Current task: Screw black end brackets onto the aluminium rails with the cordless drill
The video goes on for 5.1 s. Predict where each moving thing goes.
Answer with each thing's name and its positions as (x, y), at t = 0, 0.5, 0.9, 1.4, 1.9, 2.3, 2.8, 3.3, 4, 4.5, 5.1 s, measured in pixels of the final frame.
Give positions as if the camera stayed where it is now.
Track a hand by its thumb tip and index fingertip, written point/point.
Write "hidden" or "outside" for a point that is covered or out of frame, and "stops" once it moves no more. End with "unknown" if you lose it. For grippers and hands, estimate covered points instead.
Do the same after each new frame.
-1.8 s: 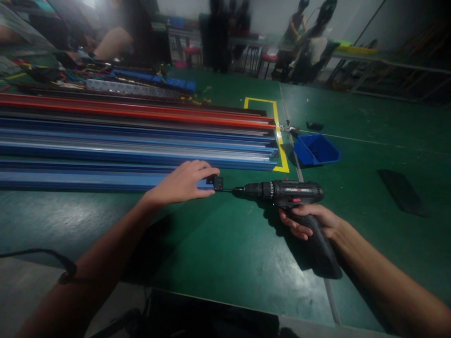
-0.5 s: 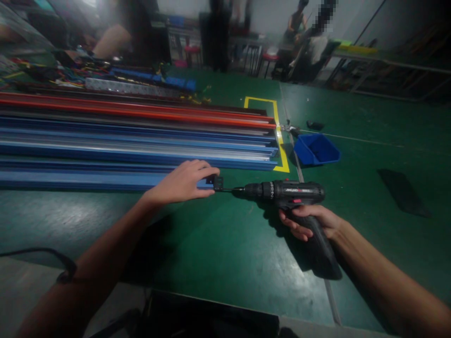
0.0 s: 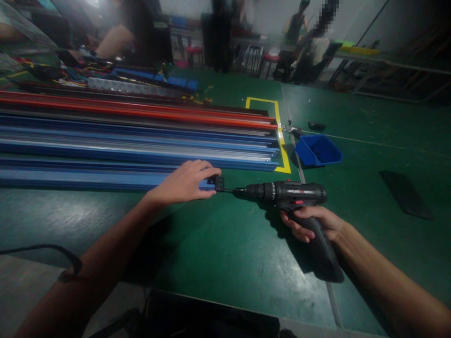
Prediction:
right hand: (294, 214)/(287, 220) (295, 214)/(284, 218) (295, 209)/(284, 216) (294, 209)/(285, 215) (295, 211)/(286, 217) (295, 212)/(287, 218) (296, 214)/(281, 217) (297, 216)/(283, 218) (299, 222)/(284, 217) stops

